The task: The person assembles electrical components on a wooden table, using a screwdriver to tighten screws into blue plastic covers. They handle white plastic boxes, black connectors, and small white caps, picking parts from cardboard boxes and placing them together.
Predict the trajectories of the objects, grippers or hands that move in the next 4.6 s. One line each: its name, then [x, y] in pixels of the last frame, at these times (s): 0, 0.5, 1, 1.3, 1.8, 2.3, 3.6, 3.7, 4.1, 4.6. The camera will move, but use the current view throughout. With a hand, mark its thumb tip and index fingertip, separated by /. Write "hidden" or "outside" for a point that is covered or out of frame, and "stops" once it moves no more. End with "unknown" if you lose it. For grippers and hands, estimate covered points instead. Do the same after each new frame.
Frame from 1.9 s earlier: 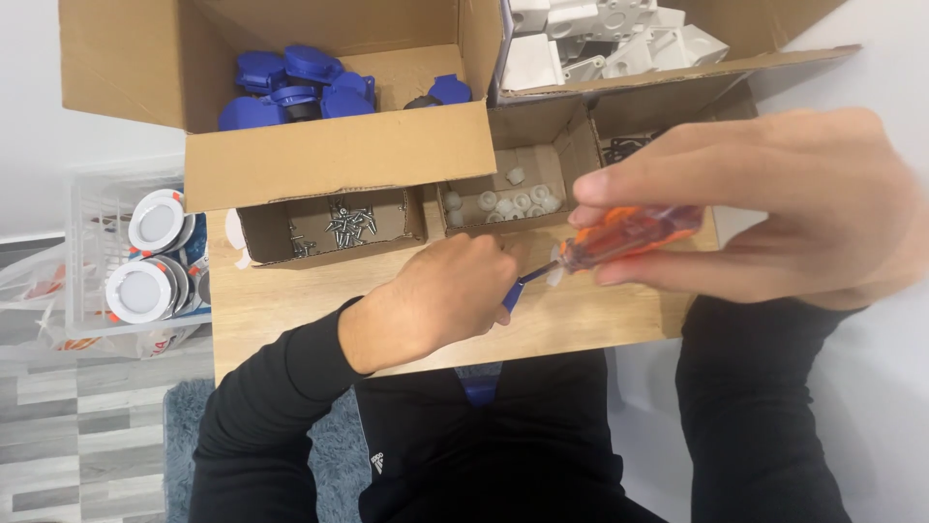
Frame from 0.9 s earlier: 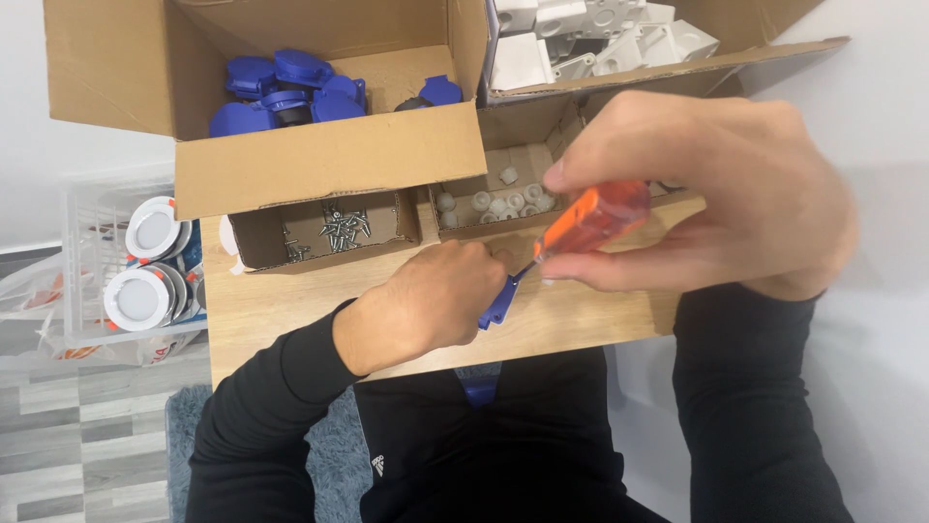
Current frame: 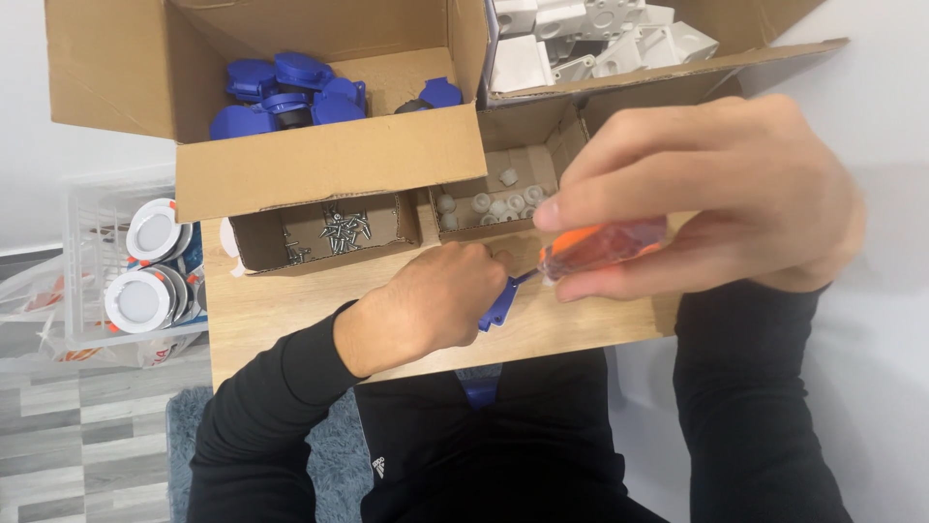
right hand: [553, 282]/[548, 232] [588, 262]/[530, 207] [575, 273]/[550, 207] [530, 277]/[554, 204] [621, 246]/[561, 256] [542, 330]/[553, 215] [627, 254]/[549, 182] [634, 248]/[570, 216] [557, 262]/[551, 226] [608, 270]/[553, 251]

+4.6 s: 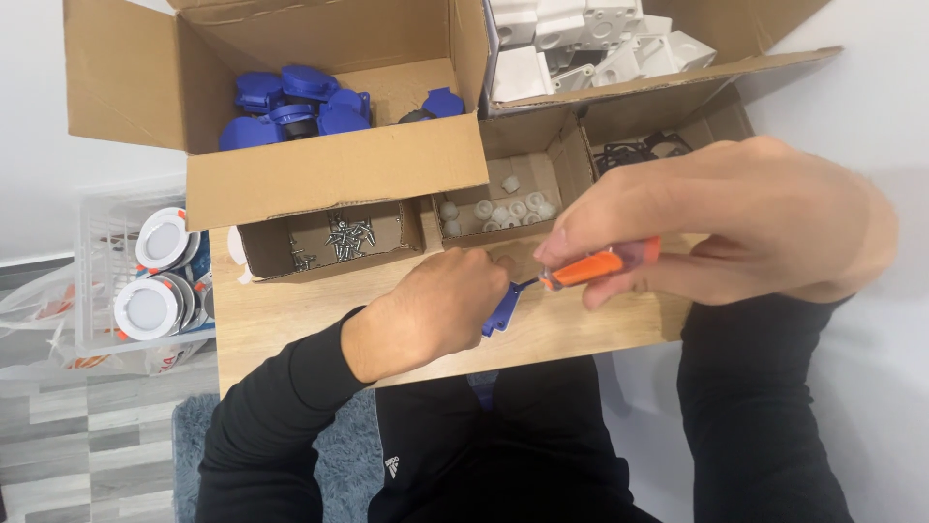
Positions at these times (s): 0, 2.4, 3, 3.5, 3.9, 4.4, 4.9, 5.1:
orange-handled screwdriver: [556, 278] [540, 216] [372, 211] [417, 216] [668, 112] [760, 63] [816, 44] [810, 46]
small silver screw: hidden hidden hidden [281, 241] [378, 177] [410, 110] [366, 114] [402, 111]
left hand: [458, 311]/[481, 299] [516, 335]/[561, 255] [515, 332]/[528, 293] [518, 322]/[509, 294] [213, 131]/[255, 129] [391, 127]/[391, 116] [363, 129]/[358, 123] [376, 146]/[366, 141]
right hand: [603, 275]/[548, 257] [573, 123]/[540, 101] [401, 226]/[390, 215] [507, 222]/[512, 193] [835, 73]/[744, 68] [902, 21]/[787, 44] outside/[858, 50] outside/[924, 9]

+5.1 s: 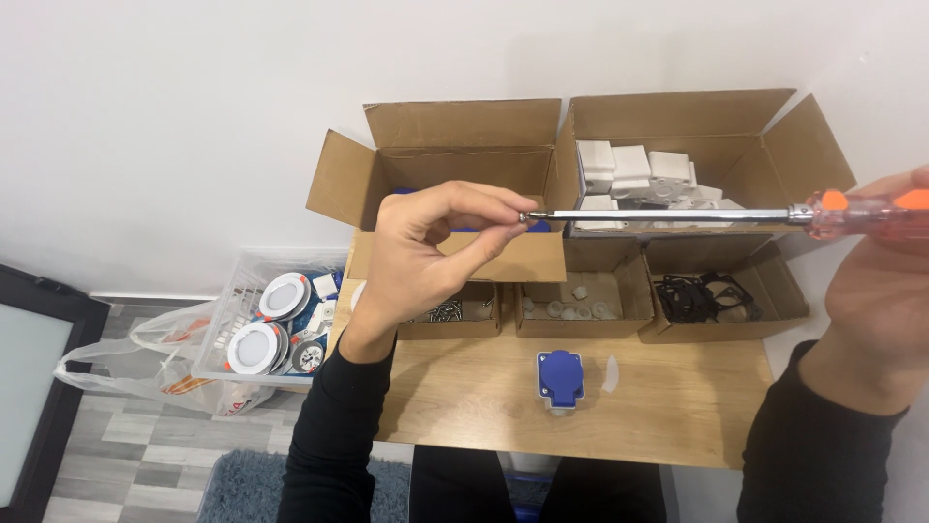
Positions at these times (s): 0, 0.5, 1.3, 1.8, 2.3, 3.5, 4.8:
orange-handled screwdriver: [816, 215] [824, 221] [725, 350] [644, 350] [631, 334] [621, 329] [618, 336]
white socket box with blue cover: [560, 379] [560, 379] [560, 379] [566, 392] [575, 393] [566, 384] [565, 386]
small silver screw: [523, 216] [528, 218] [587, 393] hidden hidden [594, 349] [595, 353]
left hand: [517, 226]/[515, 222] [520, 228]/[522, 214] [569, 396]/[597, 361] [544, 392]/[567, 376] [575, 413]/[559, 376] [583, 429]/[596, 374] [583, 430]/[591, 376]
right hand: outside/[896, 201] [920, 231]/[872, 206] [814, 323]/[755, 296] [687, 368]/[652, 335] [682, 349]/[635, 289] [637, 345]/[617, 280] [660, 343]/[612, 288]

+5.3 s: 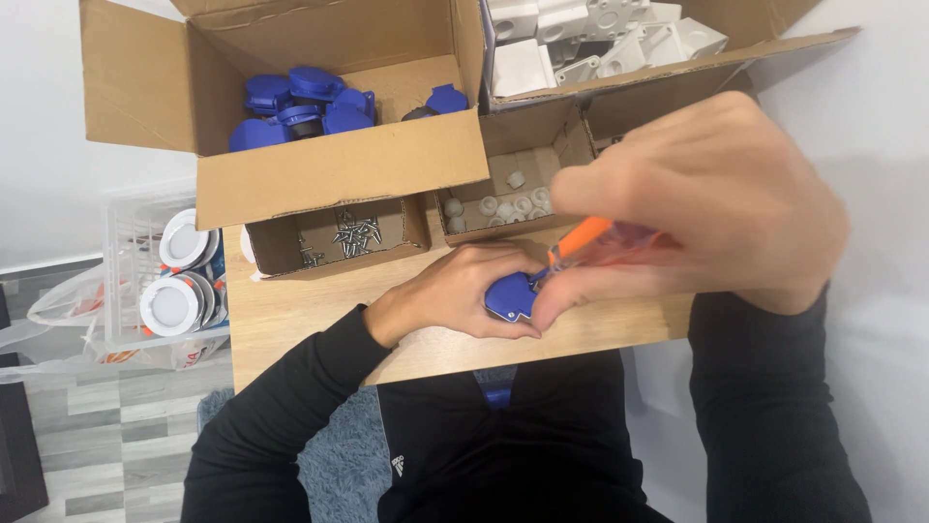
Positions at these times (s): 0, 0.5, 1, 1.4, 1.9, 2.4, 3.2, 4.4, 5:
right hand: [539, 333]/[635, 224] [654, 263]/[565, 236] [547, 322]/[573, 215] [653, 243]/[597, 252] [546, 274]/[560, 207] [646, 247]/[547, 199] [574, 295]/[524, 225] [587, 262]/[543, 200] [620, 259]/[526, 239]

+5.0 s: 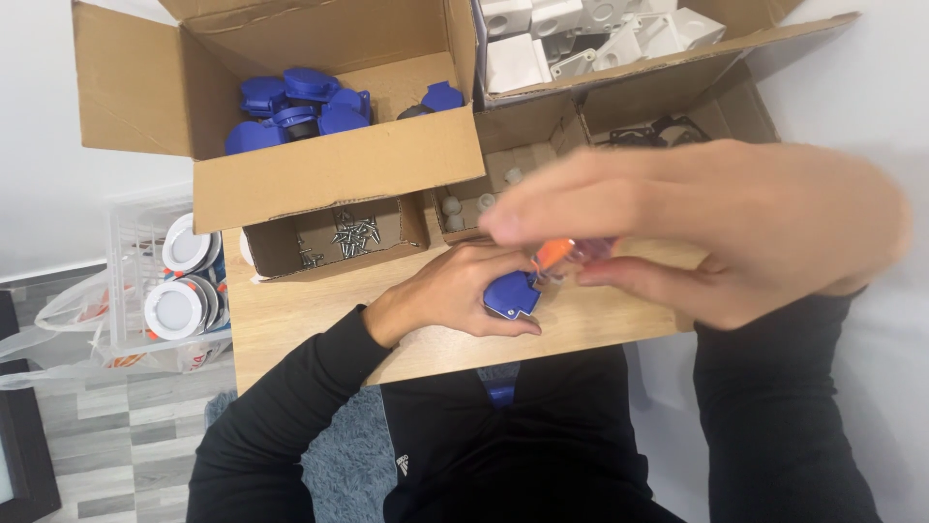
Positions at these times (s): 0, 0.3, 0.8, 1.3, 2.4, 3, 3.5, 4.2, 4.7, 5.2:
orange-handled screwdriver: [549, 261] [562, 283] [580, 276] [636, 232] [624, 258] [641, 254] stops
white socket box with blue cover: [511, 296] [511, 297] [514, 296] [518, 296] [528, 294] [540, 293] [557, 286] [551, 288] [557, 289] [562, 287]
left hand: [536, 335]/[535, 281] [539, 332]/[538, 283] [541, 327]/[542, 277] [548, 333]/[534, 274] [553, 324]/[537, 259] [552, 329]/[546, 285] [545, 322]/[553, 306] [540, 321]/[562, 269] stops
right hand: [610, 257]/[514, 239] [629, 262]/[555, 289] [637, 308]/[584, 278] [628, 278]/[582, 174] [561, 263]/[560, 248] [569, 258]/[565, 246] [580, 301]/[583, 225] [566, 317]/[575, 249] [565, 317]/[582, 239] [591, 324]/[589, 242]

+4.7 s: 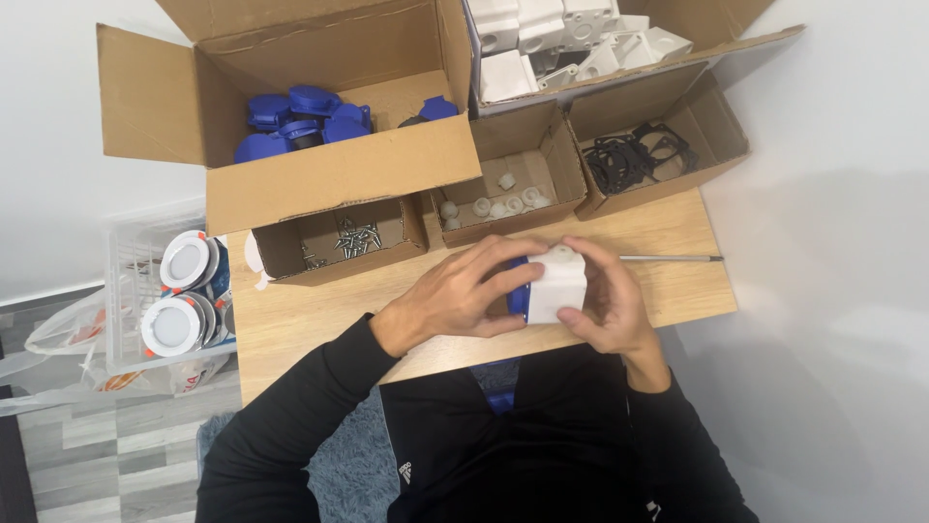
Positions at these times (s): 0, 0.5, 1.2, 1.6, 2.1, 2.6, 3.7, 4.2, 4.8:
white socket box with blue cover: [547, 286] [552, 283] [545, 277] [545, 273] [548, 274] [537, 277] [163, 339] [195, 303] hidden
left hand: [534, 321]/[549, 268] [534, 314]/[548, 264] [540, 316]/[545, 242] [535, 302]/[544, 251] [528, 301]/[547, 260] [532, 304]/[542, 283] [163, 337]/[144, 334] [198, 297]/[190, 287] [208, 122]/[184, 81]
right hand: [556, 313]/[569, 239] [581, 317]/[576, 241] [556, 306]/[571, 236] [560, 306]/[570, 229] [555, 307]/[575, 225] [543, 312]/[569, 242] [527, 308]/[521, 306] [509, 314]/[503, 320] [504, 333]/[499, 331]

